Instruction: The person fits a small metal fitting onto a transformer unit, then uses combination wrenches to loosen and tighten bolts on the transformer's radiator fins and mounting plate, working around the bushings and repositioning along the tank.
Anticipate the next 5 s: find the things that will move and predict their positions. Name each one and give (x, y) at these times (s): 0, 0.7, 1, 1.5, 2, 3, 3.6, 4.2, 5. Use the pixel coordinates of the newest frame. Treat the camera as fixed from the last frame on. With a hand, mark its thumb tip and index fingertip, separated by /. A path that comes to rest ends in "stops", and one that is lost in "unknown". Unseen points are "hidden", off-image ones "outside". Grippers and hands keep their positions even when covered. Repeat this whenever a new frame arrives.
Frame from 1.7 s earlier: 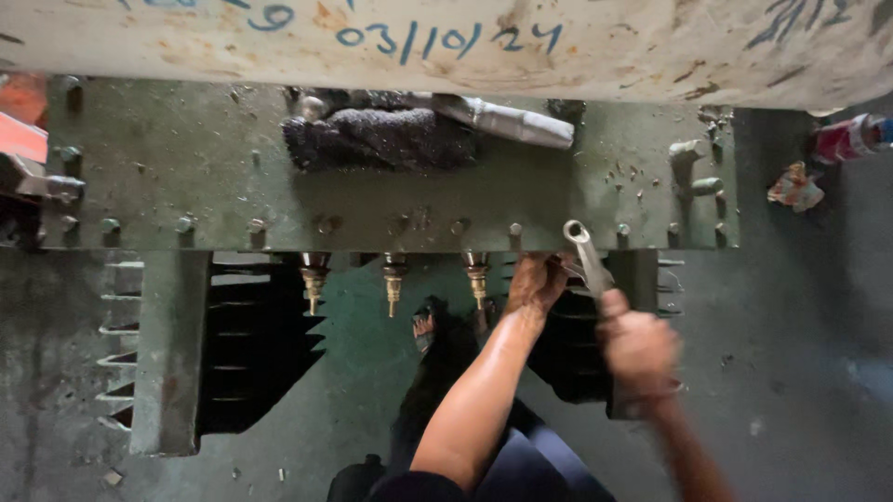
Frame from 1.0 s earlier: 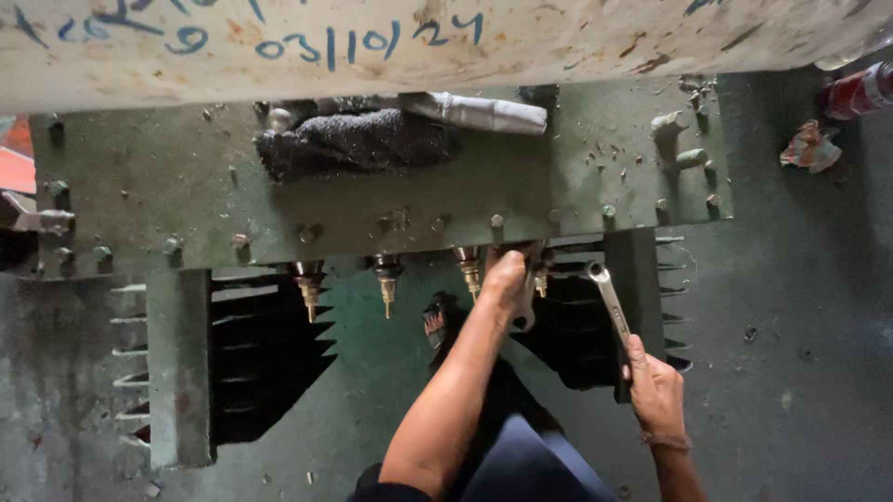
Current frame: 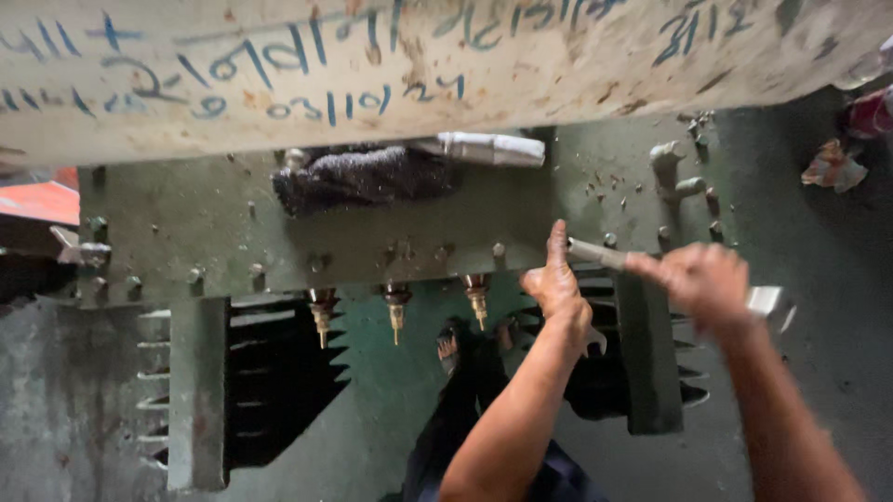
long silver ring wrench: (663, 272) (656, 225) (612, 328) (620, 235) (592, 292) (606, 192) (631, 285) (710, 266) (746, 362)
short open-ended wrench: (586, 328) (573, 320) (563, 325) (533, 321) (534, 286) (515, 279) (511, 342) (610, 294) (595, 322)
left hand: (560, 229)/(546, 240) (547, 225)/(526, 223) (525, 229)/(536, 255) (502, 237)/(511, 243) (517, 182)/(520, 203) (498, 189)/(511, 180) (511, 290)/(510, 279) (573, 258)/(576, 255) (597, 294)/(605, 282)
right hand: (625, 274)/(665, 298) (642, 233)/(682, 242) (612, 313)/(619, 355) (594, 252)/(649, 253) (593, 280)/(612, 307) (588, 196)/(632, 184) (603, 275)/(627, 300) (677, 269)/(709, 278) (750, 365)/(745, 404)

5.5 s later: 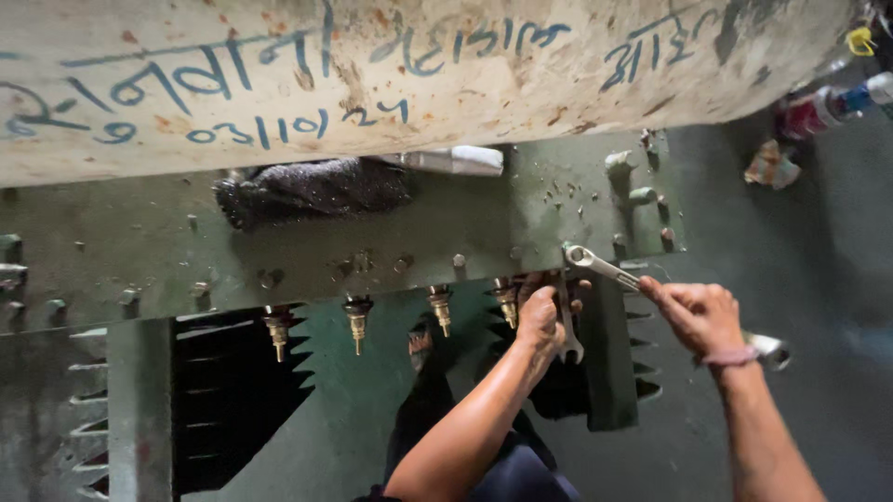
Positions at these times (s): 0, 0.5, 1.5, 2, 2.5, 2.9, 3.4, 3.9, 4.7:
long silver ring wrench: (667, 297) (629, 309) (623, 307) (615, 319) (631, 309) (630, 215) (604, 301) (631, 205) (627, 272)
short open-ended wrench: (567, 315) (573, 308) (580, 330) (565, 326) (569, 327) (558, 316) (557, 302) (556, 318) (551, 302)
left hand: (558, 287)/(567, 277) (547, 270)/(540, 254) (553, 227)/(534, 224) (535, 229)/(539, 258) (535, 227)/(528, 235) (533, 224)/(538, 226) (534, 196)/(534, 219) (535, 222)/(502, 221) (531, 192)/(535, 227)
right hand: (653, 293)/(668, 319) (609, 281)/(618, 297) (604, 280)/(606, 297) (616, 292)/(626, 319) (616, 316)/(648, 344) (610, 239)/(654, 226) (585, 308)/(613, 324) (613, 231)/(659, 211) (598, 288)/(639, 289)

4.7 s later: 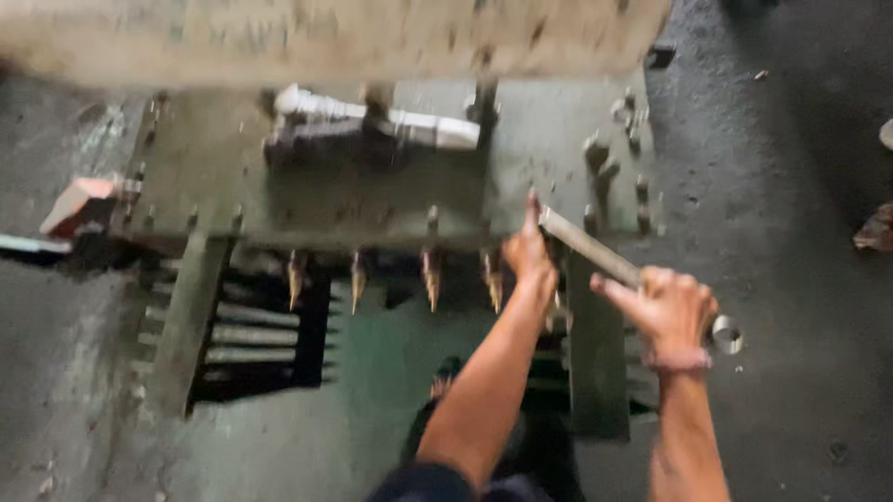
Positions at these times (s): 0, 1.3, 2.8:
long silver ring wrench: (631, 276) (664, 239) (737, 270)
short open-ended wrench: (555, 307) (568, 290) (621, 303)
left hand: (537, 195)/(544, 232) (549, 210)/(551, 239) (595, 264)/(590, 247)
right hand: (597, 288)/(646, 298) (625, 251)/(678, 262) (736, 260)/(746, 300)

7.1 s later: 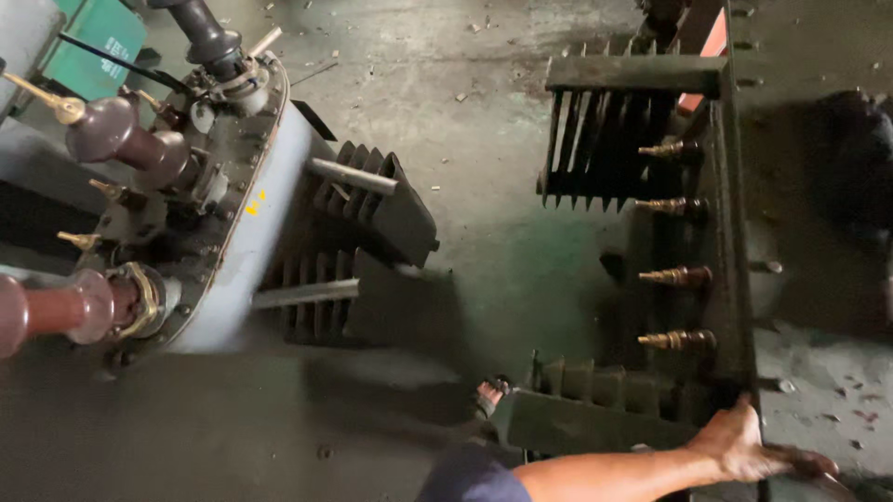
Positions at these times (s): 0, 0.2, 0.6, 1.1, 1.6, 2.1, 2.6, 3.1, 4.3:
short open-ended wrench: hidden hidden hidden hidden hidden hidden hidden (682, 422) (699, 495)
left hand: (833, 466)/(763, 392) (800, 454)/(777, 402) (852, 429)/(796, 380) (808, 446)/(775, 393) (799, 430)/(760, 380) (882, 423)/(800, 368) (807, 446)/(760, 394) (685, 429)/(671, 418) (714, 494)/(739, 483)

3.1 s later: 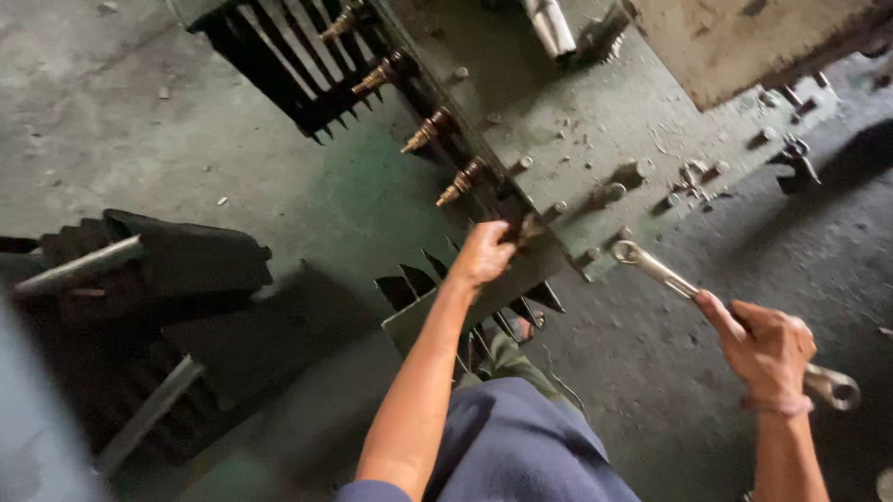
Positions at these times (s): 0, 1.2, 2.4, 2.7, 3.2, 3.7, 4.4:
long silver ring wrench: (728, 317) (717, 310) (697, 228) (682, 324) (687, 267) (686, 210) (681, 254)
short open-ended wrench: (513, 240) (552, 280) (559, 293) (572, 318) (555, 329) (559, 327) (560, 320)
left hand: (518, 243)/(506, 243) (558, 271)/(567, 251) (560, 272)/(564, 252) (593, 243)/(577, 249) (571, 241)/(560, 250) (571, 235)/(554, 247) (567, 228)/(559, 241)
right hand: (696, 296)/(727, 338) (695, 292)/(712, 324) (667, 245)/(704, 252) (656, 282)/(688, 307) (633, 269)/(676, 281) (628, 244)/(673, 249) (621, 255)/(656, 261)

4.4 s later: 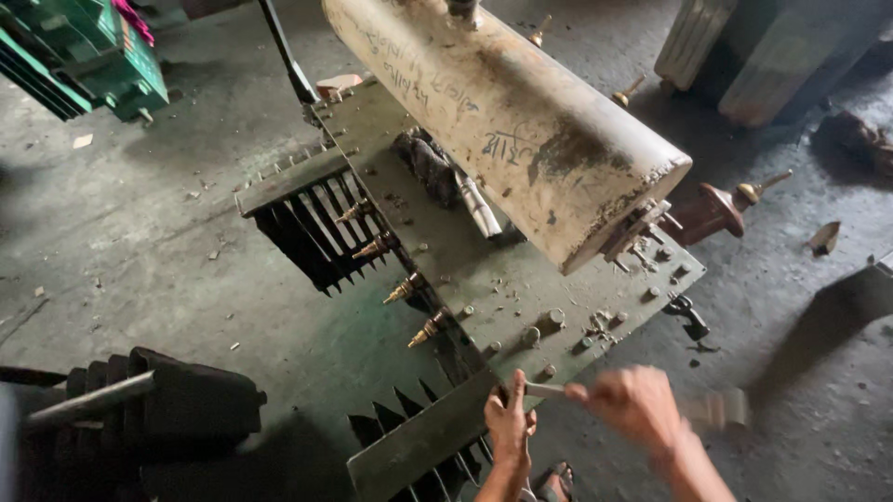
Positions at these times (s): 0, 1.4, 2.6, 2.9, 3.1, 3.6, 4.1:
long silver ring wrench: (625, 399) (607, 340) (604, 330) (591, 316) (606, 328) (596, 441) (613, 370)
left hand: (523, 373)/(521, 386) (527, 374)/(521, 386) (524, 373)/(518, 379) (521, 374)/(506, 380) (521, 360)/(510, 367) (509, 343)/(510, 351) (512, 361)/(508, 365)
right hand: (573, 399)/(607, 406) (582, 360)/(616, 356) (586, 348)/(606, 341) (578, 340)/(607, 328) (588, 353)/(612, 335) (568, 430)/(612, 437) (575, 382)/(628, 377)

